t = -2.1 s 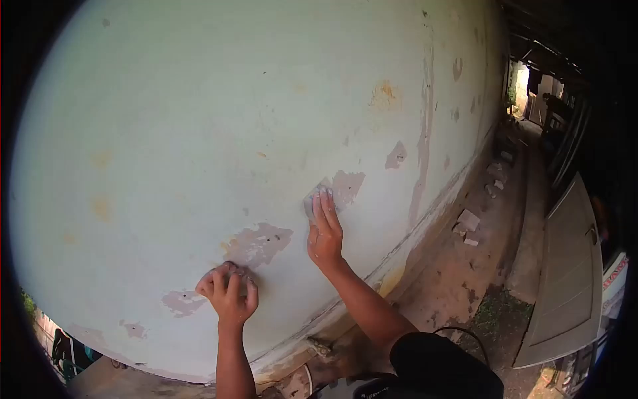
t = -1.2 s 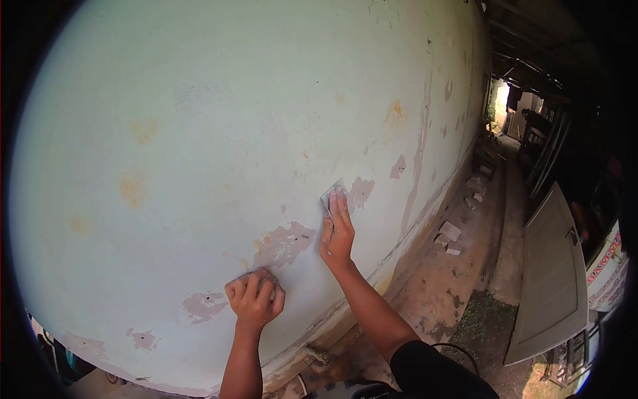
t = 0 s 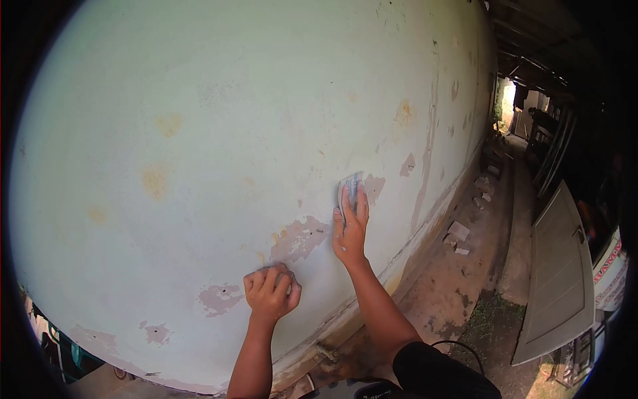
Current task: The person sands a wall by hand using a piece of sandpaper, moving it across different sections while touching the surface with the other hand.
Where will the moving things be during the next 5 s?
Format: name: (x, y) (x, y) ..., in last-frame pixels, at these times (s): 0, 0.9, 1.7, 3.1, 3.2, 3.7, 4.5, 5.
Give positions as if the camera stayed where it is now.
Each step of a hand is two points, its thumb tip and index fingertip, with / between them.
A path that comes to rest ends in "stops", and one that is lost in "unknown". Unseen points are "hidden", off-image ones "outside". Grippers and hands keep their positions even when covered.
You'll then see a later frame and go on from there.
folded piece of sandpaper: (350, 191) (345, 209) (335, 206) (341, 212) (350, 191) (351, 187) (340, 221) (340, 224)
right hand: (339, 209)/(344, 187) (339, 223)/(336, 205) (328, 226)/(320, 211) (336, 225)/(338, 205) (342, 213)/(341, 192) (347, 209)/(348, 185) (335, 237)/(338, 217) (335, 236)/(339, 217)

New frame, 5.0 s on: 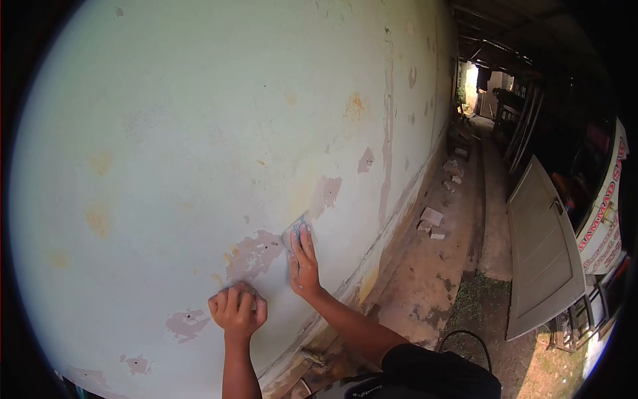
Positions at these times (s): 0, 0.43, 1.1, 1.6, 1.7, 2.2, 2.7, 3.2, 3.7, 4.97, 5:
folded piece of sandpaper: (297, 232) (302, 213) (296, 234) (296, 231) (304, 204) (303, 202) (307, 193) (313, 197) (313, 197) (325, 199) (325, 199)
left hand: (251, 296)/(248, 294) (254, 299)/(252, 294) (227, 293)/(233, 269) (227, 294)/(233, 272) (227, 294)/(233, 272) (229, 295)/(233, 278) (227, 295)/(233, 280) (228, 296)/(233, 283) (228, 295)/(233, 282) (228, 297)/(233, 288) (228, 297)/(233, 288)
right hand: (294, 246)/(295, 225) (294, 233)/(297, 210) (293, 251)/(292, 230) (291, 250)/(291, 229) (296, 225)/(298, 202) (295, 224)/(297, 199) (300, 214)/(303, 190) (303, 217)/(308, 191) (302, 216)/(308, 193) (310, 219)/(317, 200) (313, 213)/(321, 195)

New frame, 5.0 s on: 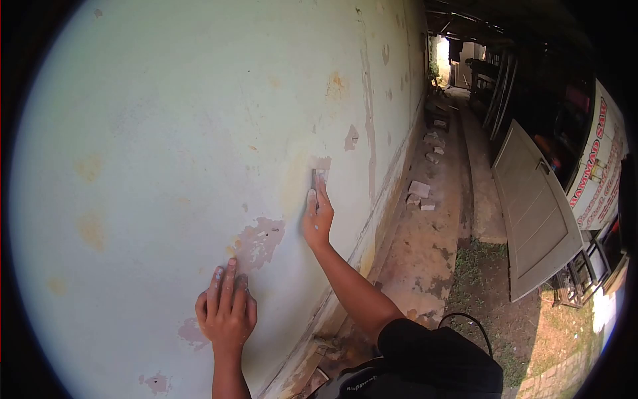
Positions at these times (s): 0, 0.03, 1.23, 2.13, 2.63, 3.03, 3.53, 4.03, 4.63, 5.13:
folded piece of sandpaper: (318, 180) (317, 179) (308, 202) (307, 213) (309, 210) (302, 218) (307, 215) (317, 197) (332, 187) (336, 180)
left hand: (237, 292)/(241, 282) (237, 292)/(241, 282) (238, 294)/(242, 287) (242, 297)/(244, 295) (242, 294)/(247, 275) (260, 261)/(269, 231) (270, 252)/(275, 225) (271, 251)/(277, 225) (276, 254)/(278, 226) (283, 254)/(282, 242)
right hand: (306, 201)/(310, 182) (307, 195)/(313, 176) (299, 225)/(300, 205) (304, 232)/(302, 213) (305, 229)/(303, 209) (300, 238)/(299, 218) (299, 232)/(301, 212) (313, 216)/(313, 196) (323, 200)/(326, 186) (326, 186)/(338, 173)

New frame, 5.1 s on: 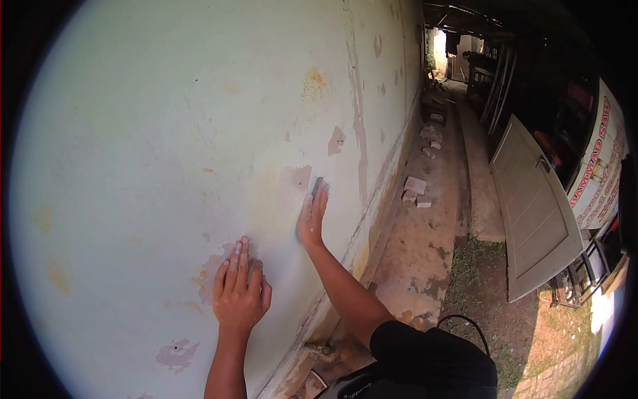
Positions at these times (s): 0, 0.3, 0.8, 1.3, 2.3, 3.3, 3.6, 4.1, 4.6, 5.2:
folded piece of sandpaper: (319, 189) (308, 208) (305, 210) (308, 207) (324, 182) (332, 160) (305, 192) (313, 187) (319, 186) (336, 174)
left hand: (256, 279)/(254, 267) (258, 272)/(256, 267) (258, 270)/(255, 275) stops
right hand: (307, 196)/(321, 181) (299, 220)/(306, 197) (295, 227)/(299, 203) (296, 223)/(302, 200) (314, 190)/(323, 174) (324, 168)/(331, 155) (297, 209)/(299, 186) (302, 202)/(310, 181) (308, 198)/(320, 183) (330, 180)/(337, 171)

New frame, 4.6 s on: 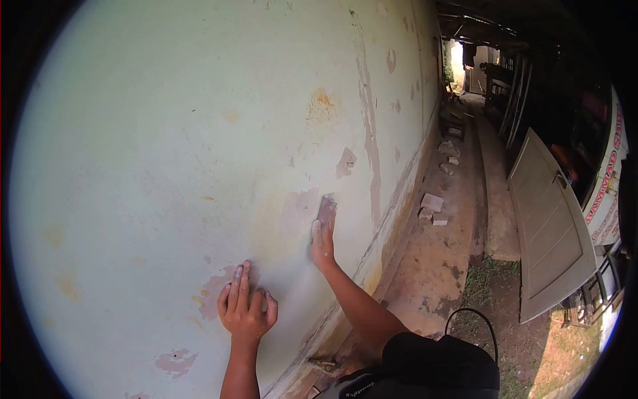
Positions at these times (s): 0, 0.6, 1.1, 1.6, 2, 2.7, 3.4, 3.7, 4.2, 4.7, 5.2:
folded piece of sandpaper: (327, 208) (346, 196) (332, 188) (336, 190) (343, 178) (331, 176) (322, 190) (317, 171) (308, 191) (316, 197) (316, 180)
left hand: (260, 294)/(257, 299) (256, 298)/(255, 297) (256, 266)/(260, 255) (255, 269)/(258, 264) (258, 270)/(258, 270) (256, 272)/(258, 272) (256, 270)/(259, 271) (258, 270)/(259, 272) (257, 270)/(260, 270) (238, 278)/(238, 267) (219, 274)/(214, 249)
right hand: (316, 221)/(329, 205) (339, 202)/(347, 192) (319, 199)/(330, 179) (329, 199)/(337, 180) (339, 185)/(353, 174) (322, 201)/(327, 176) (304, 217)/(316, 190) (294, 202)/(309, 172) (286, 229)/(299, 198) (298, 226)/(310, 197) (294, 213)/(309, 183)

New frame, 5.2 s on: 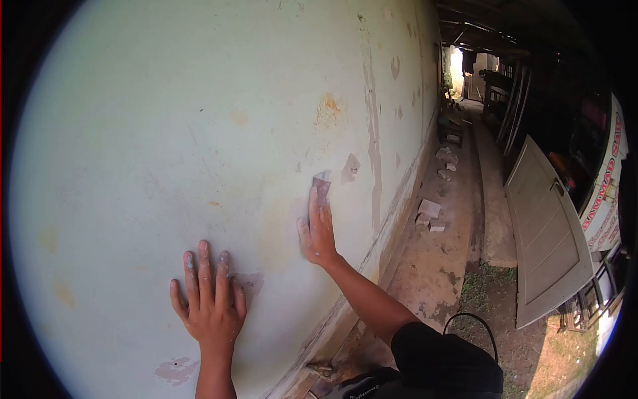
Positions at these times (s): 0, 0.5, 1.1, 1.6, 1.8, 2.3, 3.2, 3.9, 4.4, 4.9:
folded piece of sandpaper: (321, 187) (321, 189) (345, 174) (307, 176) (311, 197) (322, 177) (306, 188) (331, 158) (328, 162) (316, 172)
left hand: (223, 281)/(218, 256) (223, 284)/(222, 266) (222, 284)/(222, 273) (223, 286)/(222, 274) (223, 286)/(223, 275) (223, 287)/(223, 278) (231, 284)/(227, 279) (196, 274)/(193, 244) (201, 269)/(199, 231) (210, 269)/(209, 233)
right hand: (298, 219)/(314, 189) (298, 219)/(315, 190) (317, 193)/(334, 174) (283, 213)/(300, 177) (292, 235)/(304, 201) (299, 207)/(316, 177) (283, 226)/(298, 191) (308, 182)/(325, 158) (301, 188)/(319, 163) (290, 204)/(310, 174)

